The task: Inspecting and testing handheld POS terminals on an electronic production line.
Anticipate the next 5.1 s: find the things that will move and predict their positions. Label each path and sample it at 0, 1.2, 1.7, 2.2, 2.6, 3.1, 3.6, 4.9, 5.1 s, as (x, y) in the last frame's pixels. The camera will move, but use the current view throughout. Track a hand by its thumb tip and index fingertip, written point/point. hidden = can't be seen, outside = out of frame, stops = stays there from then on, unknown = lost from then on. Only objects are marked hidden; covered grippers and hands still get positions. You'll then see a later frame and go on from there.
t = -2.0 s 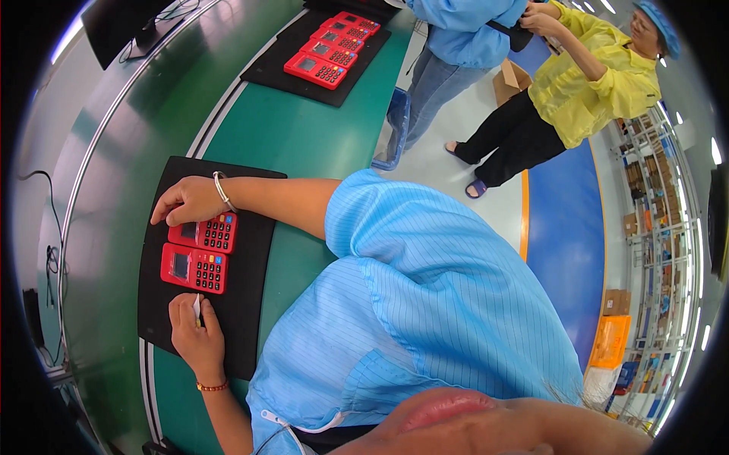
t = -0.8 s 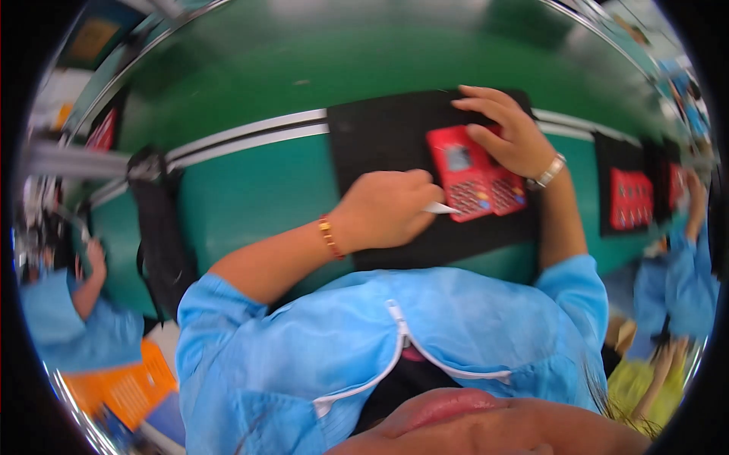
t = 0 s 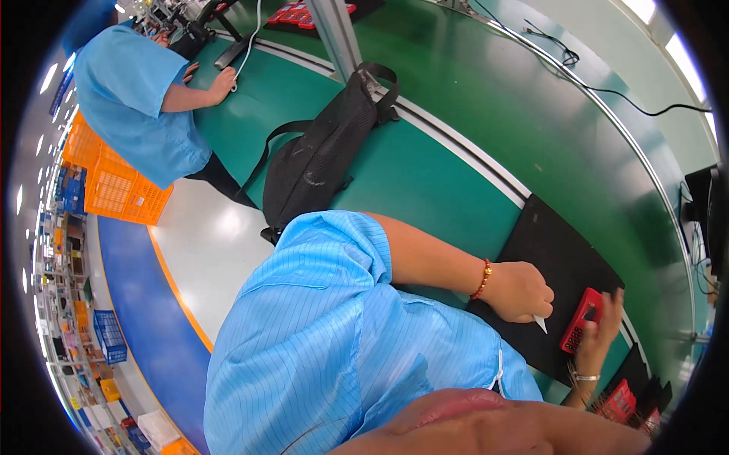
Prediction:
small yellow-handled blade tool: (539, 322) (524, 146) (521, 148) (523, 151) (510, 140) hidden hidden (434, 59) (436, 65)
black foam mat: (552, 262) (529, 233) (529, 228) (529, 233) (530, 238) (533, 243) (536, 248) (551, 202) (551, 195)
red POS terminal: (581, 321) (575, 258) (574, 260) (574, 265) (569, 261) (575, 276) (574, 289) (592, 229) (589, 217)
red POS terminal: hidden (596, 279) (595, 282) (595, 287) (593, 284) (596, 298) (594, 312) (613, 253) (611, 241)
red POS terminal: hidden hidden (356, 19) (356, 19) (356, 19) (356, 19) (356, 19) (495, 111) (489, 106)
red POS terminal: hidden hidden (342, 16) (342, 16) (342, 16) (342, 16) (342, 16) (462, 92) (455, 89)
red POS terminal: hidden hidden (346, 11) (346, 11) (346, 11) (346, 11) (346, 11) (451, 69) (447, 63)
left hand: (530, 320)/(531, 312) (523, 151)/(521, 150) (522, 153)/(520, 152) (524, 158)/(522, 157) (520, 151)/(517, 147) (442, 57)/(438, 53) (370, 45)/(370, 36) (442, 68)/(423, 61) (447, 74)/(428, 61)
right hand: (592, 319)/(609, 294) (611, 283)/(605, 268) (610, 287)/(601, 270) (609, 293)/(601, 275) (607, 285)/(600, 269) (613, 303)/(607, 288) (613, 310)/(608, 293) (628, 247)/(623, 243) (628, 234)/(621, 230)

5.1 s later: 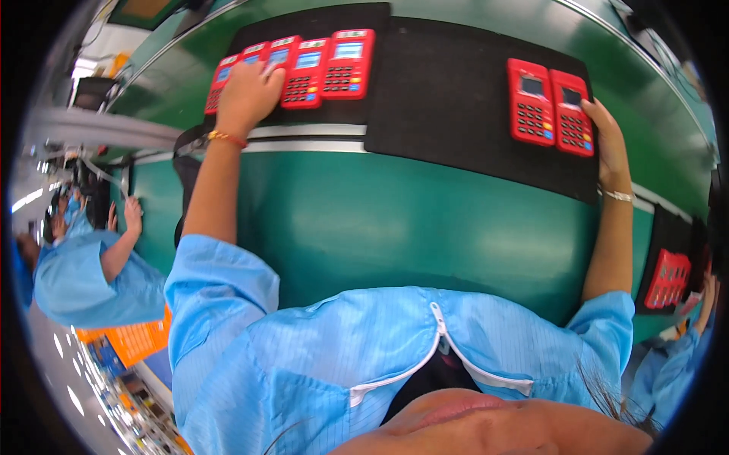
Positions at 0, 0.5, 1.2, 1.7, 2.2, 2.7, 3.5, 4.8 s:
small yellow-handled blade tool: (269, 69) (371, 92) (365, 250) (359, 259) (382, 271) (378, 251) (379, 249) (456, 249)
black foam mat: (473, 105) (484, 194) (508, 275) stops
red POS terminal: (531, 102) (529, 142) (544, 218) stops
red POS terminal: (572, 113) (579, 157) (599, 243) stops
red POS terminal: (347, 64) (497, 134) (526, 252) stops
red POS terminal: (305, 74) (454, 120) (492, 255) stops
red POS terminal: (280, 58) (422, 106) (444, 256) stops
white and green QR sticker: (352, 34) (494, 92) (500, 175) stops
white and green QR sticker: (312, 44) (447, 79) (445, 166) stops
white and green QR sticker: (282, 42) (401, 67) (385, 157) stops
left hand: (282, 70)/(262, 71) (397, 124)/(379, 77) (389, 278)/(392, 205) (379, 283)/(396, 226) (387, 276)/(383, 264) (378, 255)/(380, 249) (381, 251)/(381, 247) (465, 270)/(473, 240)
right hand: (585, 100)/(574, 98) (587, 145)/(584, 131) (495, 260)/(545, 267) (446, 297)/(463, 247) (452, 281)/(461, 249) (458, 279)/(481, 249) (460, 280)/(484, 249) (533, 291)/(555, 254)

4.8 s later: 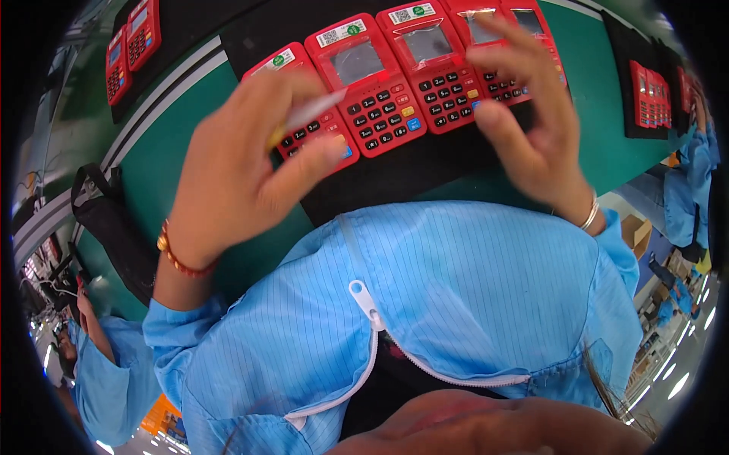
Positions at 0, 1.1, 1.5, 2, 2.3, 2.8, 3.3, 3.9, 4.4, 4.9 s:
small yellow-handled blade tool: (301, 117) (331, 20) (321, 2) (339, 13) (446, 44) (245, 74) (238, 69) hidden hidden hidden
white and green QR sticker: (411, 14) (411, 14) (411, 14) (394, 14) (507, 56) (433, 36) (386, 62) (484, 97) (479, 93) (491, 96)
white and green QR sticker: (341, 33) (341, 33) (341, 33) (341, 33) (341, 33) (341, 33) (341, 33) (341, 33) (330, 29) (471, 88)
left hand: (328, 136)/(321, 95) (326, 19)/(343, 1) outside (352, 14)/(353, 4) (438, 23)/(449, 8) (237, 67)/(250, 37) (222, 84)/(239, 56) (262, 73)/(284, 51) (312, 38)/(335, 13) (419, 99)/(447, 53)
right hand: (456, 123)/(458, 57) (362, 80)/outside (359, 82)/outside (358, 86)/(360, 0) (369, 83)/(366, 0) (352, 83)/(342, 6) (325, 147)/(275, 63) (413, 169)/(336, 65) (406, 159)/(331, 67) (410, 160)/(365, 62)

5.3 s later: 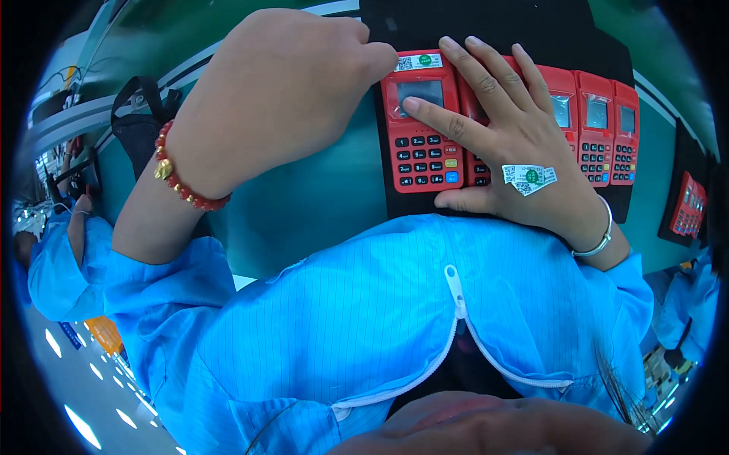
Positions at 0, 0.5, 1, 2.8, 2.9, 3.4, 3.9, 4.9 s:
small yellow-handled blade tool: hidden (406, 64) (296, 114) hidden hidden (322, 91) (334, 109) (317, 84)
black foam mat: outside outside outside hidden hidden (471, 87) (451, 115) (451, 115)
red POS terminal: outside outside outside hidden hidden (417, 59) (444, 57) (444, 57)
red POS terminal: outside outside outside hidden hidden (353, 79) (380, 79) (380, 79)
white and green QR sticker: (532, 179) (528, 176) (640, 208) hidden hidden hidden (491, 115) (518, 146)
white and green QR sticker: (525, 175) (525, 173) (648, 212) hidden hidden hidden (470, 113) (508, 140)
white and green QR sticker: (418, 63) (430, 63) (642, 209) hidden hidden hidden (488, 116) (518, 140)
left hand: (358, 74)/(376, 55) (410, 74)/(416, 51) (318, 121)/(322, 76) outside outside (322, 128)/(303, 83) (342, 140)/(326, 62) (344, 119)/(353, 32)
right hand: (436, 213)/(411, 111) (444, 197)/(411, 113) (600, 155)/(649, 124) outside outside (549, 81)/(560, 13) (384, 141)/(413, 8) (427, 150)/(405, 83)

